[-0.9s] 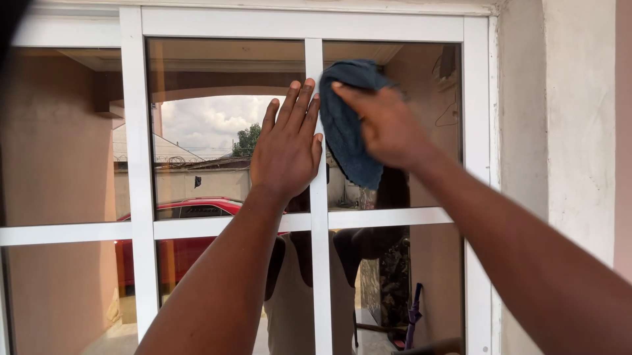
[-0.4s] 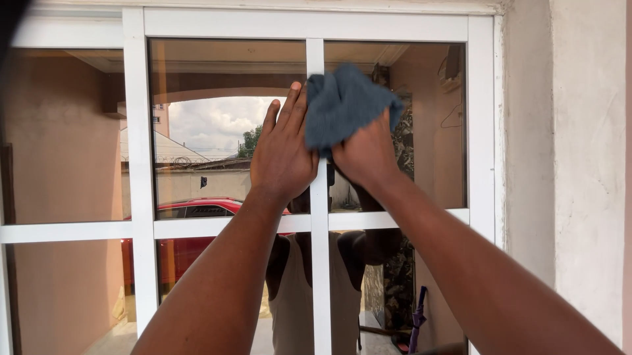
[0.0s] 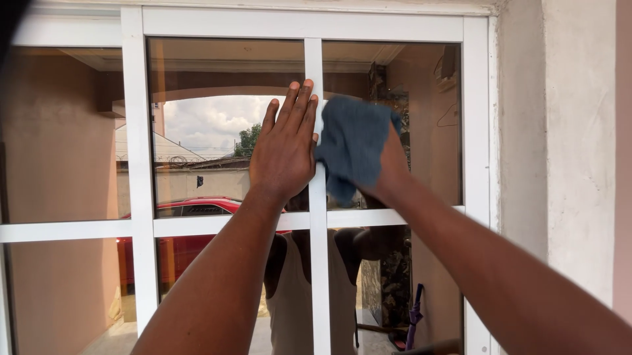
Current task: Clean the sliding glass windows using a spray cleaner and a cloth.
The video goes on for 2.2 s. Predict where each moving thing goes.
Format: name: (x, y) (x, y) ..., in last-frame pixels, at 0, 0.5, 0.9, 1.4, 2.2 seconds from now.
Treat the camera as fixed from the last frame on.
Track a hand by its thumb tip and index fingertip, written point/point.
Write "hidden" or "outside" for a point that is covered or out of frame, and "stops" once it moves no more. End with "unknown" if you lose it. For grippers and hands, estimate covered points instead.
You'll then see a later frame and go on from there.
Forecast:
dark blue cloth: (354, 144) (340, 144) (351, 179) (337, 84) (306, 77)
left hand: (314, 133)/(313, 95) (325, 143)/(308, 103) (309, 138)/(310, 102) (300, 148)/(296, 119) (272, 101)/(265, 70)
right hand: (324, 150)/(334, 131) (313, 158)/(312, 134) (325, 182)/(331, 162) (318, 100)/(316, 77) (281, 97)/(284, 71)

